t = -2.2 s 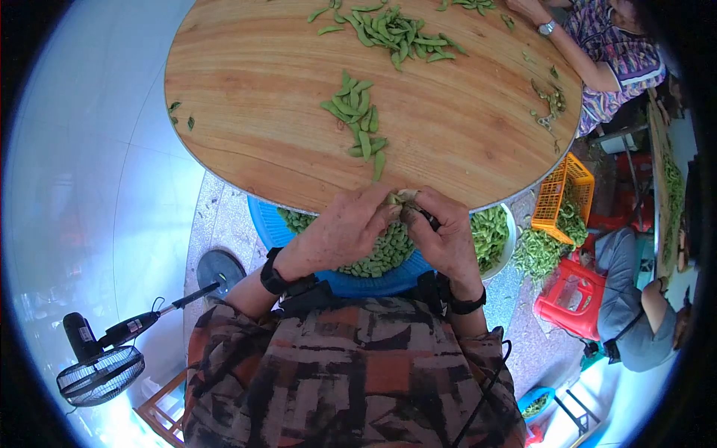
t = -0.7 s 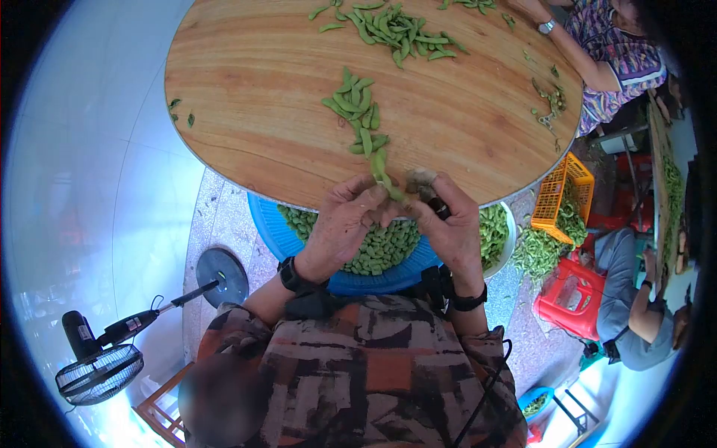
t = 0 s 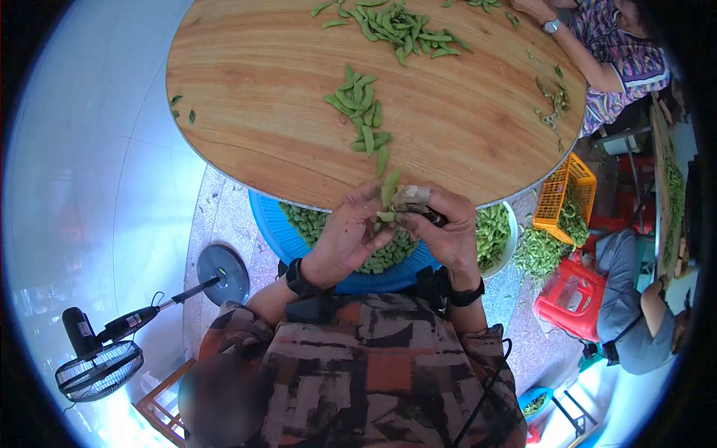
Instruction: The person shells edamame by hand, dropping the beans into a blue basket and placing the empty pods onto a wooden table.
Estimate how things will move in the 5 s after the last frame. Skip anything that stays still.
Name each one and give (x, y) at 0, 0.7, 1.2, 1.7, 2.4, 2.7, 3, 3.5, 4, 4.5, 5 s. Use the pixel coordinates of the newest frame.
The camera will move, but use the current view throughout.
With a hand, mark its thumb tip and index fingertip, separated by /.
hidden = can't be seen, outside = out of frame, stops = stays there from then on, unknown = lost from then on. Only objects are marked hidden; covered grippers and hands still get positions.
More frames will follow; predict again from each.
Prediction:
small black-handled shelling blade: (431, 215) (421, 212) (437, 213) (548, 223) (434, 203) (436, 207) (443, 209) (421, 225) (509, 237) (483, 211) (426, 189)
green edamame pod: (382, 159) (382, 159) (382, 159) (384, 155) (400, 181) (403, 187) (408, 199) (390, 208) (480, 222) hidden hidden
green edamame pod: hidden hidden hidden hidden (361, 136) (361, 136) (361, 136) (361, 136) (361, 136) (359, 137) (358, 159)
left hand: (383, 200)/(398, 185) (390, 196)/(398, 185) (385, 200)/(394, 190) (379, 172)/(373, 164) (383, 187)/(386, 177) (381, 188)/(386, 182) (395, 202)/(401, 205) (384, 206)/(400, 195) (367, 209)/(382, 195) (349, 140)/(351, 129) (365, 160)/(369, 156)
right hand: (404, 218)/(401, 193) (411, 200)/(414, 179) (420, 203)/(420, 179) (541, 206)/(542, 197) (414, 198)/(403, 182) (416, 200)/(407, 183) (417, 207)/(407, 193) (407, 209)/(400, 194) (495, 228)/(490, 218) (472, 200)/(467, 182) (409, 181)/(399, 164)

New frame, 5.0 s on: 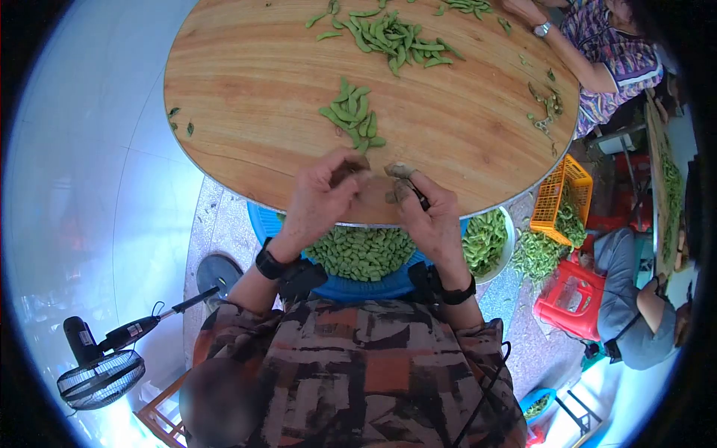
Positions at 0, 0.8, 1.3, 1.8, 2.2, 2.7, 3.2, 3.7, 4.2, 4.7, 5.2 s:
small black-handled shelling blade: (420, 198) (426, 211) (428, 211) (414, 223) (412, 223) (520, 228) (434, 204) (435, 208) (422, 218) (413, 221) (517, 246)
green edamame pod: (353, 170) (395, 195) (398, 200) (387, 204) (383, 204) hidden hidden hidden hidden hidden hidden
green edamame pod: (362, 148) (362, 148) (362, 148) (362, 148) (362, 148) (357, 154) (397, 183) (400, 199) (389, 202) (382, 199) (486, 229)
left hand: (360, 172)/(364, 168) (385, 212)/(376, 200) (391, 206)/(391, 184) (369, 214)/(377, 198) (363, 205)/(377, 183) (349, 157)/(344, 146) (383, 191)/(383, 179) (396, 220)/(401, 210) (382, 203)/(389, 220) (380, 208)/(395, 194) (382, 219)/(386, 214)
right hand: (403, 191)/(393, 175) (404, 206)/(389, 194) (409, 207)/(392, 198) (396, 221)/(388, 214) (400, 214)/(394, 202) (512, 220)/(507, 200) (411, 195)/(397, 192) (412, 203)/(399, 196) (405, 211)/(400, 192) (403, 208)/(399, 189) (505, 242)/(497, 222)

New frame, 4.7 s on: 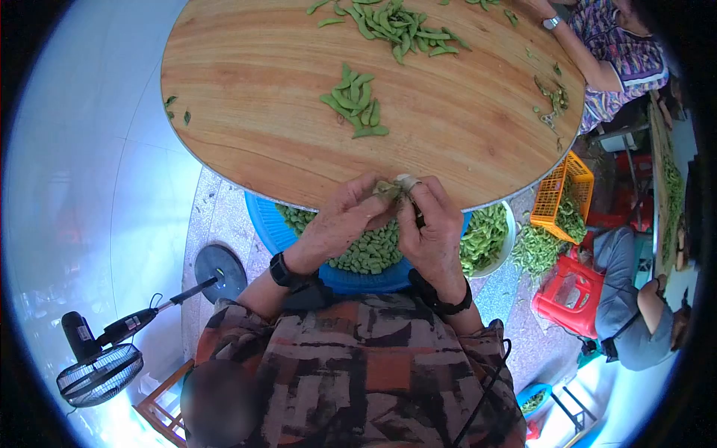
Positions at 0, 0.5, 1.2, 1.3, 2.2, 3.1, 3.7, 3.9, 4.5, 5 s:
small black-handled shelling blade: (417, 214) (522, 242) (441, 194) (439, 196) (425, 215) (485, 211) (428, 173) (432, 176) (450, 193) (422, 215)
green edamame pod: (388, 190) (493, 224) hidden hidden hidden hidden hidden hidden hidden hidden
green edamame pod: (372, 131) (372, 131) (405, 173) (402, 175) (397, 196) hidden hidden hidden hidden hidden
green edamame pod: hidden hidden (333, 102) (333, 102) (333, 102) (346, 119) (396, 154) (401, 154) (409, 181) (399, 189)
left hand: (383, 200)/(399, 185) (384, 211)/(389, 206) (393, 184)/(396, 179) (388, 182)/(391, 177) (397, 200)/(406, 191) (340, 126)/(350, 111) (376, 164)/(382, 151) (382, 158)/(384, 145) (405, 185)/(407, 190) (379, 204)/(397, 182)
right hand: (406, 200)/(403, 180) (510, 237)/(502, 217) (417, 186)/(407, 173) (416, 188)/(404, 176) (412, 203)/(407, 185) (475, 201)/(469, 179) (405, 167)/(393, 154) (409, 167)/(399, 156) (423, 190)/(411, 175) (408, 204)/(403, 191)

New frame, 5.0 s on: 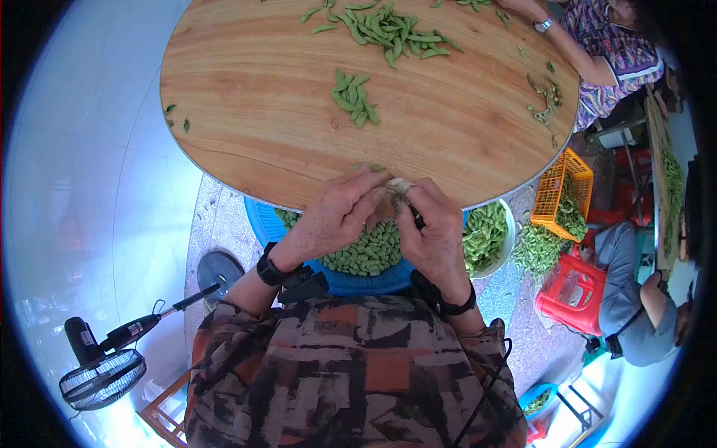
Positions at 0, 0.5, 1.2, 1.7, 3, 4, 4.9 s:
small black-handled shelling blade: (416, 215) (416, 228) (422, 232) (442, 226) (496, 202) (468, 213) (441, 204)
green edamame pod: (391, 190) (383, 208) (386, 214) (400, 220) hidden hidden hidden
green edamame pod: (367, 167) (367, 167) (367, 167) (367, 167) hidden (418, 223) (404, 195)
left hand: (374, 206)/(391, 183) (374, 217)/(390, 192) (379, 215)/(387, 207) (370, 231)/(388, 216) (389, 263)/(408, 257) (405, 237)/(409, 223) (390, 203)/(395, 197)
right hand: (402, 205)/(396, 192) (401, 219)/(400, 210) (406, 221)/(399, 209) (420, 222)/(413, 210) (481, 186)/(471, 169) (446, 199)/(435, 183) (415, 200)/(402, 189)

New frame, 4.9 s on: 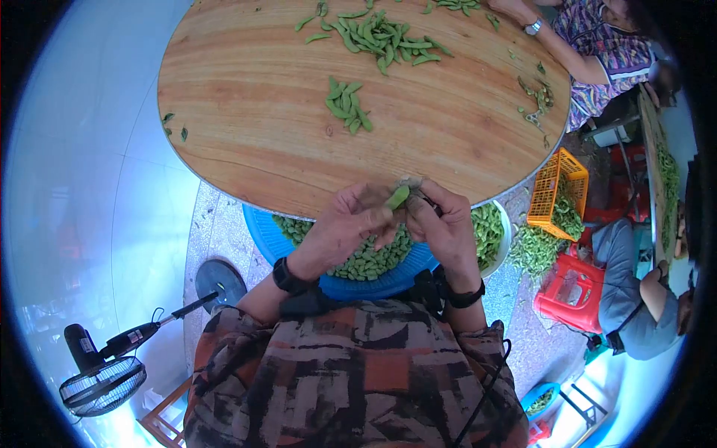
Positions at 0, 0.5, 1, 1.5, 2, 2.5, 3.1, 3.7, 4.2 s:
small black-handled shelling blade: (434, 206) (416, 213) (419, 203) (421, 211) (418, 214) (467, 216) (492, 201) (433, 188) (422, 203)
green edamame pod: (398, 198) (388, 193) (374, 182) (372, 204) (375, 220) (426, 229) hidden hidden hidden
green edamame pod: hidden hidden hidden (364, 121) (364, 121) (364, 121) (372, 121) (400, 168) (393, 186)
left hand: (384, 206)/(389, 201) (369, 196)/(374, 202) (373, 192)/(380, 180) (362, 197)/(378, 184) (374, 226)/(383, 207) (381, 238)/(390, 230) (361, 127)/(372, 117) (386, 173)/(389, 171) (396, 193)/(398, 194)
right hand: (408, 203)/(396, 193) (403, 204)/(397, 189) (391, 198)/(393, 174) (391, 212)/(390, 185) (391, 222)/(390, 190) (447, 225)/(443, 205) (475, 198)/(468, 184) (412, 179)/(398, 167) (406, 198)/(397, 182)

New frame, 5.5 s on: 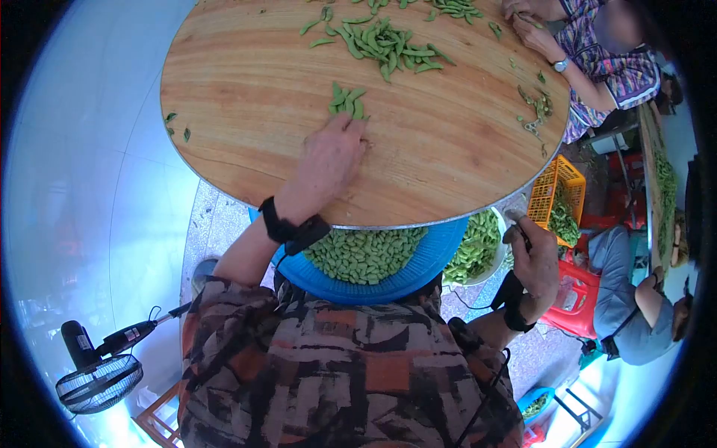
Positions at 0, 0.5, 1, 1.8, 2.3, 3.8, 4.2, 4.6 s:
small black-handled shelling blade: (523, 237) (427, 185) (426, 186) (404, 206) (535, 224) (425, 211) (414, 214) (444, 199)
green edamame pod: (361, 132) (397, 161) (402, 170) (387, 185) hidden hidden hidden hidden
green edamame pod: hidden (333, 113) (333, 113) (333, 113) (331, 115) (402, 186) (396, 191) (408, 181)
left hand: (362, 148)/(364, 132) (385, 167)/(388, 154) (389, 179)/(386, 168) (372, 189)/(389, 162) (324, 131)/(337, 110) (393, 197)/(391, 186) (386, 192)/(399, 174) (390, 196)/(396, 198)
right hand: (515, 234)/(511, 214) (411, 178)/(400, 173) (409, 178)/(398, 177) (393, 193)/(391, 186) (529, 217)/(527, 199) (409, 200)/(408, 191) (405, 200)/(405, 186) (424, 194)/(415, 197)

